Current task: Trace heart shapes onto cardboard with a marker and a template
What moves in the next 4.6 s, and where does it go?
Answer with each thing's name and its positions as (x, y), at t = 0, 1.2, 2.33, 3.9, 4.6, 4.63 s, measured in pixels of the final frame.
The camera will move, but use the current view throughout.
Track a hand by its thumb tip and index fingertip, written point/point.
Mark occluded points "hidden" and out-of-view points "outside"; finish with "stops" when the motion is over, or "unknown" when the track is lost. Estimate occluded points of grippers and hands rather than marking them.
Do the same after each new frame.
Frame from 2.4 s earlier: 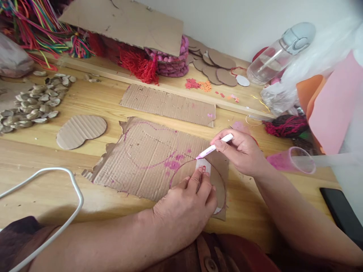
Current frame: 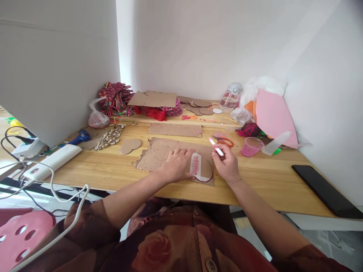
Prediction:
white and pink marker: (216, 147) (221, 145) (223, 146) (220, 149) stops
large cardboard heart template: (197, 166) (180, 133) (202, 102) stops
left hand: (192, 176)/(193, 151) (177, 134)/(173, 135) (204, 95)/(202, 96) (142, 156)/(138, 152) (144, 152)/(147, 151) (144, 152)/(148, 151)
right hand: (212, 153)/(212, 147) (217, 151)/(217, 147) (218, 158)/(219, 147) (214, 153)/(217, 149) stops

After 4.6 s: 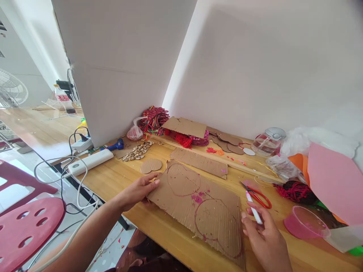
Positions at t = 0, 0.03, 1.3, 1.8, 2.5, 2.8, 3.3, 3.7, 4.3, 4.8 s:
white and pink marker: (254, 207) (254, 207) (251, 202) (251, 202) (252, 203) (246, 202) (241, 201) (235, 199) (261, 204) (257, 204)
wide cardboard sheet with traced hearts: (196, 206) (195, 204) (183, 124) stops
small cardboard heart template: (151, 165) (151, 165) (151, 165) (151, 165) (151, 165) (155, 164) (178, 180) (205, 207) (200, 218) (197, 203)
cardboard strip with pink blot: (199, 162) (199, 162) (199, 162) (203, 163) (213, 209) (204, 203) (202, 203) (198, 201) (196, 214) (191, 200)
left hand: (163, 182)/(165, 179) (163, 181)/(166, 179) (168, 127)/(168, 130) (190, 163)/(191, 155) (183, 195)/(188, 185) (158, 170)/(158, 157) (181, 189)/(183, 167) (203, 224)/(212, 195) (199, 238)/(212, 207) (198, 221)/(205, 196)
right hand: (243, 213)/(247, 206) (243, 212)/(247, 206) (244, 209)/(246, 204) (245, 209)/(246, 204) (241, 210)/(246, 203) (234, 214)/(240, 202) (227, 220)/(235, 202) (221, 231)/(230, 201) (247, 211)/(253, 201) (246, 212)/(251, 203)

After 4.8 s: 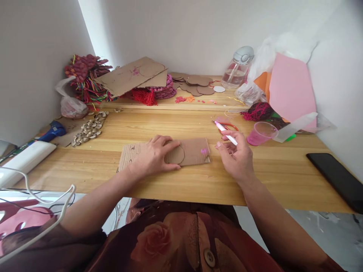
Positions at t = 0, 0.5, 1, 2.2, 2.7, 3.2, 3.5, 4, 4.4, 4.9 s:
white and pink marker: (226, 133) (223, 133) (226, 132) (221, 133) (223, 133) (218, 136) (215, 137) (211, 140) (215, 138) (212, 138)
small cardboard heart template: (172, 154) (174, 146) (180, 149) (176, 155) (179, 156) stops
cardboard strip with pink blot: (164, 154) (169, 146) (174, 147) (165, 155) stops
left hand: (179, 167)/(180, 145) (180, 159)/(182, 138) (186, 166)/(188, 140) (181, 168)/(184, 145) (180, 173)/(186, 138) (180, 167)/(185, 138) (182, 168)/(186, 138) (180, 159)/(180, 136) (166, 139)/(169, 130) (168, 137)/(165, 119)
right hand: (217, 144)/(221, 135) (212, 145)/(220, 133) (217, 143)/(225, 132) (214, 144)/(217, 135) (217, 144)/(218, 135) (214, 145)/(213, 138) (210, 148)/(210, 139) (207, 151)/(207, 142) (210, 148)/(211, 139) (207, 151)/(208, 140)

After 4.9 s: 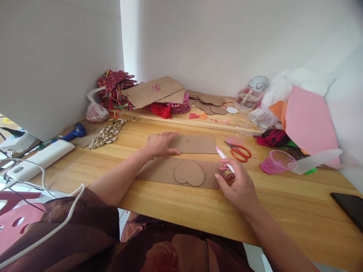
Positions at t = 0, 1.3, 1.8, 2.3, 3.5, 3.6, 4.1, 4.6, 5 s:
white and pink marker: (225, 160) (227, 160) (231, 158) (239, 155) (233, 163) (233, 163) (232, 165) (228, 166) (232, 165)
small cardboard heart template: (189, 173) (181, 180) (144, 152) (202, 143) (215, 167) (215, 167) (216, 169) (211, 173) (211, 174)
cardboard strip with pink blot: (177, 172) (168, 176) (120, 158) (111, 160) (98, 169) (95, 166) (95, 152) stops
plain rectangular cardboard strip: (183, 144) (178, 142) (178, 142) (178, 141) (186, 164) stops
left hand: (179, 152)/(178, 133) (180, 192)/(190, 165) (148, 161)/(152, 142) (203, 153)/(205, 139) (137, 168)/(132, 152) (135, 159)/(128, 147) (149, 136)/(147, 133) (209, 188)/(213, 162) (207, 182)/(214, 165)
right hand: (219, 173)/(221, 161) (220, 171)/(222, 161) (223, 168)/(225, 160) (233, 165)/(236, 158) (223, 175)/(229, 162) (223, 175)/(229, 163) (222, 177)/(227, 163) (222, 180)/(223, 167) (231, 174)/(229, 165)

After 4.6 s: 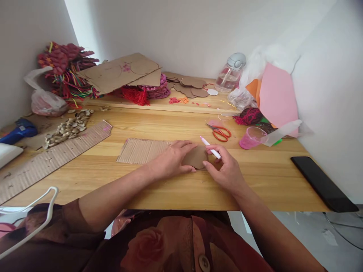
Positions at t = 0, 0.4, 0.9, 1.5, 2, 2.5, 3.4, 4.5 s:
left hand: (194, 170)/(196, 146) (192, 166)/(197, 148) (191, 170)/(196, 138) (188, 170)/(193, 132) (190, 170)/(193, 133) (191, 173)/(195, 154) (183, 165)/(195, 157) (185, 167)/(196, 157)
right hand: (206, 162)/(206, 149) (214, 154)/(211, 147) (214, 154)/(212, 147) (217, 155)/(209, 146) (208, 159)/(204, 148) (208, 161)/(204, 150) (212, 157)/(208, 148) (212, 157)/(208, 148)

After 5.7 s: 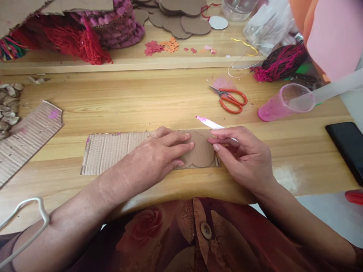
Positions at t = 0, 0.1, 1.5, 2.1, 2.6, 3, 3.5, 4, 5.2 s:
white and pink marker: (216, 127) (214, 126) (209, 128) (222, 124) (225, 126) (214, 125) (209, 125) (207, 128) (207, 132)
right hand: (216, 147)/(212, 134) (213, 150)/(210, 134) (209, 162)/(206, 136) (209, 160)/(217, 128) (222, 150)/(222, 127) (208, 161)/(211, 132) (203, 167)/(206, 135) (205, 165)/(204, 136) (200, 169)/(203, 137)

